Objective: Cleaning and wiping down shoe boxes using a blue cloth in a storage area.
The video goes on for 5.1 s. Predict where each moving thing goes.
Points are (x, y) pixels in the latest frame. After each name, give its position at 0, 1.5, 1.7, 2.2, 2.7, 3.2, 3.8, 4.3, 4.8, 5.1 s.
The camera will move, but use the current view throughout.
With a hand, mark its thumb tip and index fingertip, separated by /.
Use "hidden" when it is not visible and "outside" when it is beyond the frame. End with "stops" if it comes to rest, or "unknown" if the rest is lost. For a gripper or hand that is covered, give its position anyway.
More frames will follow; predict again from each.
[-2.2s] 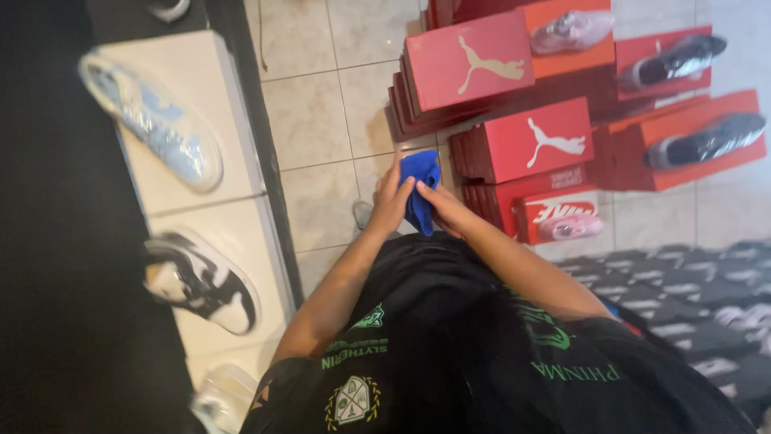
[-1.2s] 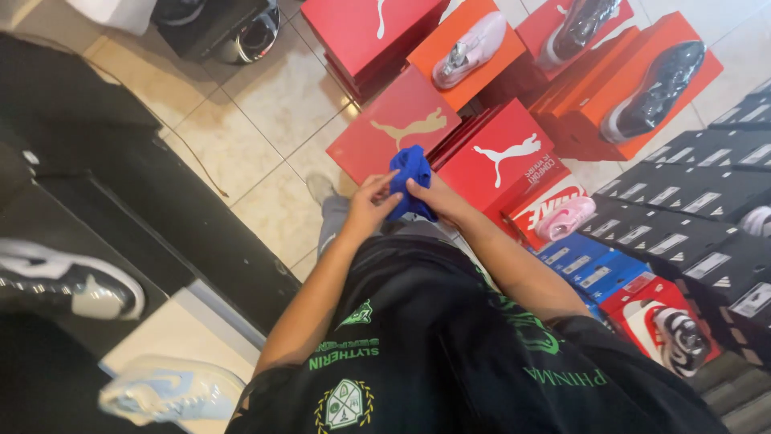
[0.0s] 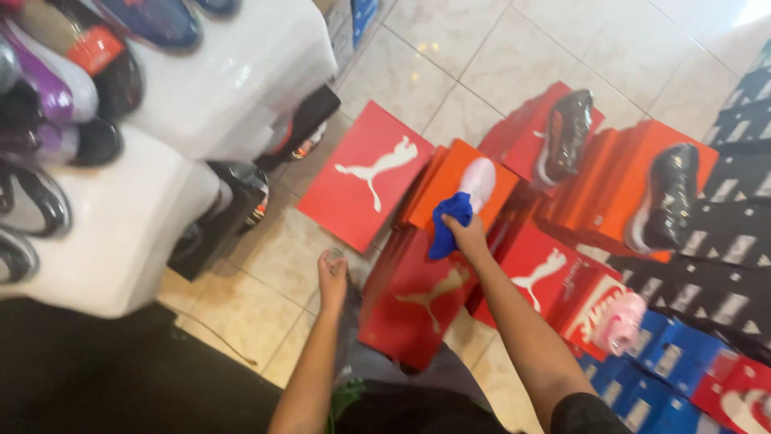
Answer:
blue cloth: (448, 223) (438, 200) (453, 267) (500, 344) (454, 344) (417, 353) (395, 352) (418, 326) outside outside
red Puma shoe box with white logo: (366, 176) (372, 223) (366, 281) (419, 337) (414, 328) (417, 320) (414, 312) (415, 308) (414, 315) (417, 316)
left hand: (343, 259)/(326, 251) (339, 265)/(320, 258) (333, 334)/(308, 325) (375, 388)/(358, 380) (360, 383)/(356, 374) (359, 365)/(330, 362) (354, 357)/(327, 355) (354, 354)/(328, 351) (351, 363)/(326, 358) (353, 361)/(327, 359)
right hand: (441, 215)/(450, 214) (414, 194)/(429, 176) (429, 265)/(440, 240) (481, 345)/(490, 325) (447, 381)/(445, 339) (399, 371)/(395, 337) (400, 387)/(385, 375) (404, 355)/(400, 332) outside outside

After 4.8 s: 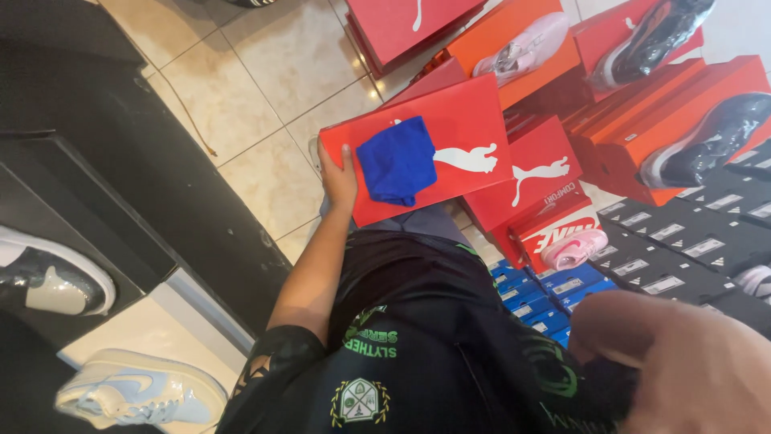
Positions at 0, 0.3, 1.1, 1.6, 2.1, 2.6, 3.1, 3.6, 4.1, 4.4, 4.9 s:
blue cloth: (398, 160) (398, 160) (398, 160) (457, 136) (470, 135) (446, 149) (390, 164) (420, 151) (442, 115) (503, 110) (468, 154)
red Puma shoe box with white logo: (416, 148) (418, 149) (420, 158) (418, 156) (421, 153) (430, 155) (437, 149) (433, 145) stops
left hand: (344, 147)/(319, 137) (346, 146)/(320, 136) (350, 152)/(324, 140) (346, 153)/(324, 141) (340, 157)/(327, 142) (348, 157)/(338, 144) (323, 148)/(339, 139) (339, 148)/(336, 135) (347, 139)/(337, 131) stops
right hand: (434, 243)/(399, 231) (459, 238)/(432, 235) (407, 183)/(394, 158) (435, 152)/(439, 119) (452, 152)/(455, 122) (434, 178)/(424, 150) (385, 201)/(359, 179) (391, 192)/(384, 160) (405, 156)/(407, 120) (461, 141)/(473, 107) (438, 192)/(438, 160)

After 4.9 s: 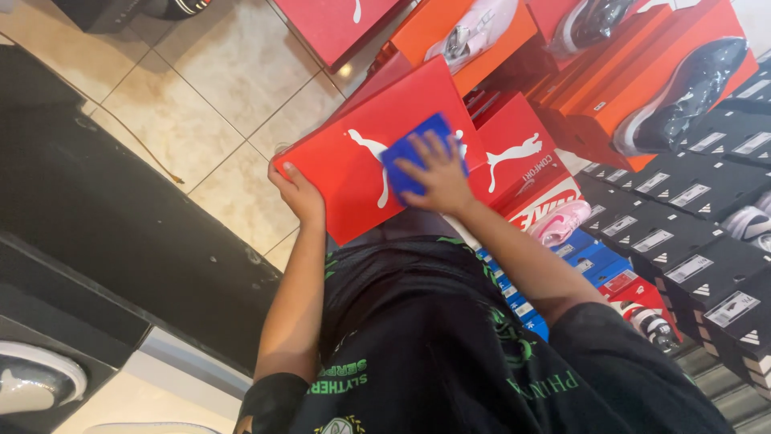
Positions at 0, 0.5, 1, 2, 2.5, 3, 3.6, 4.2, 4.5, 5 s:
blue cloth: (422, 158) (376, 189) (345, 163) (392, 134) (426, 108) (459, 99) (447, 62) (376, 72) (297, 132) (335, 100)
red Puma shoe box with white logo: (381, 149) (373, 157) (386, 151) (390, 119) (390, 119) (394, 119) (383, 112) (381, 123) (393, 127) (386, 140)
left hand: (291, 159)/(278, 154) (280, 170)/(271, 163) (264, 190)/(280, 160) (272, 197)/(293, 184) (292, 189)/(299, 179) (319, 160)/(295, 146) (309, 151)/(287, 150) (311, 155)/(286, 156) (319, 167)/(291, 159) (315, 163)/(292, 164)
right hand: (403, 193)/(395, 161) (366, 229)/(349, 203) (331, 199)/(315, 166) (363, 157)/(368, 113) (394, 127)/(401, 84) (426, 120)/(435, 79) (414, 88)/(420, 41) (350, 105)/(343, 66) (267, 148)/(271, 118) (308, 94)/(337, 102)

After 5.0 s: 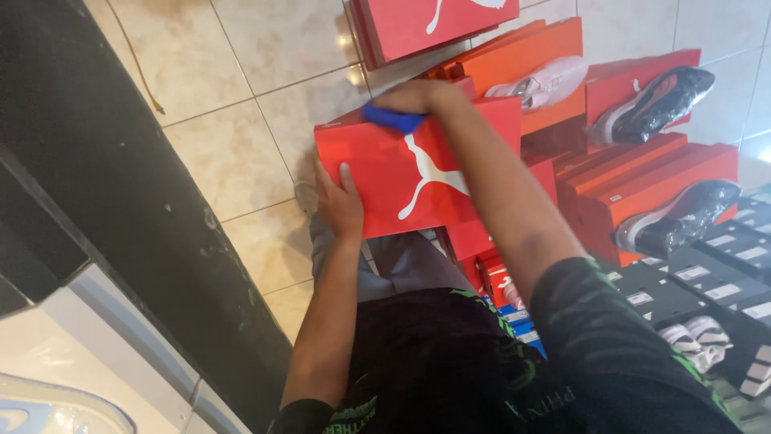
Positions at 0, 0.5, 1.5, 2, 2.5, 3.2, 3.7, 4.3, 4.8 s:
blue cloth: (393, 117) (461, 104) (503, 90) (506, 137) (503, 181) (512, 196) (453, 210) (430, 226) (479, 204)
red Puma shoe box with white logo: (418, 169) (412, 166) (410, 166) (423, 156) (433, 146) (443, 144) (454, 144) (442, 148) (437, 151)
left hand: (343, 167)/(316, 160) (333, 171)/(312, 162) (335, 166)/(312, 153) (351, 160)/(319, 146) (358, 157)/(328, 146) (365, 150)/(336, 138) (373, 148)/(338, 133) (359, 158)/(326, 141) (358, 159)/(326, 143)
right hand: (371, 102)/(391, 120) (441, 90)/(451, 100) (499, 75)/(489, 64) (509, 126)/(509, 105) (508, 175)/(505, 156) (518, 192)/(511, 175) (489, 187)/(470, 177) (471, 204)/(451, 192) (508, 175)/(488, 163)

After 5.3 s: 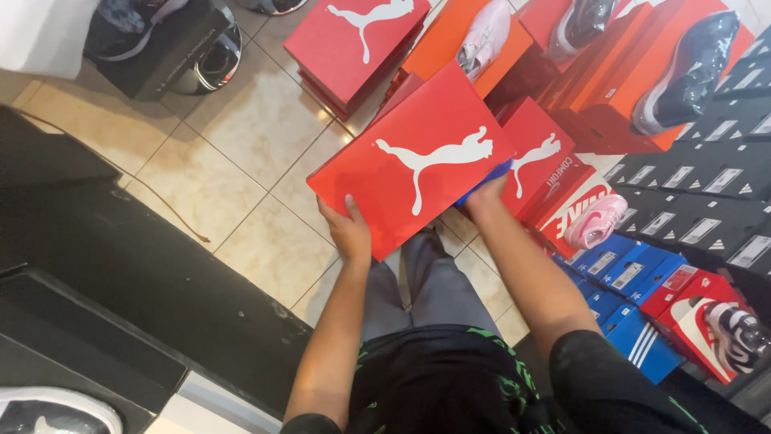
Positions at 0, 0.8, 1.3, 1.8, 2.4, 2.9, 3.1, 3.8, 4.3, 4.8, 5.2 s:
blue cloth: (487, 181) (497, 174) (462, 200) (408, 246) (459, 212) (501, 206) (468, 170) (476, 126) (442, 205) (394, 233) (402, 171)
red Puma shoe box with white logo: (411, 162) (412, 161) (412, 162) (414, 161) (415, 164) (421, 165) (424, 165) (426, 174) (434, 169) (452, 141) (452, 141)
left hand: (350, 198)/(319, 194) (349, 199)/(318, 195) (349, 198)/(318, 196) (349, 201)/(318, 197) (352, 203)/(320, 199) (352, 205)/(321, 201) (355, 210)/(324, 207) (352, 215)/(324, 211) (339, 225)/(330, 211) (318, 242)/(329, 220) (347, 256)/(340, 238)
right hand: (498, 130)/(475, 127) (512, 125)/(490, 120) (473, 149)/(456, 141) (442, 164)/(428, 154) (475, 156)/(463, 146) (532, 181)/(518, 165) (434, 173)/(437, 140) (444, 140)/(454, 93) (424, 236)/(404, 203) (381, 266)/(355, 239) (378, 194)/(366, 153)

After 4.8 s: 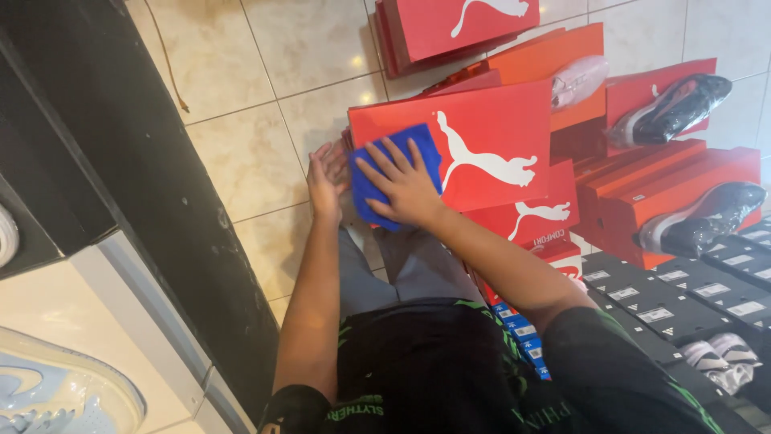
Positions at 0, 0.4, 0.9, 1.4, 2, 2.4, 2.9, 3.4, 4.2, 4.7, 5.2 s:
blue cloth: (395, 175) (431, 122) (407, 135) (373, 109) (376, 102) (390, 182) (385, 79) (502, 34) (459, 47) (540, 27) (423, 48)
red Puma shoe box with white logo: (449, 151) (449, 151) (449, 151) (463, 143) (466, 143) (456, 140) (434, 149) (417, 141) (422, 153) (410, 147) (413, 145)
left hand: (311, 153)/(328, 142) (336, 177)/(336, 159) (437, 160)/(430, 142) (378, 110)/(365, 100) (388, 102)/(369, 91) (400, 185)/(380, 172) (405, 68)/(386, 77) (525, 27)/(494, 40) (481, 44)/(447, 64) (565, 28)/(526, 47) (449, 53)/(412, 73)
right hand: (366, 201)/(356, 162) (396, 134)/(410, 85) (462, 101)/(478, 69) (455, 109)/(488, 73) (450, 109)/(482, 73) (448, 112)/(478, 76) (440, 112)/(475, 74) (440, 102)/(473, 74) (434, 111)/(462, 84) (442, 111)/(459, 87) (437, 104)/(461, 80)

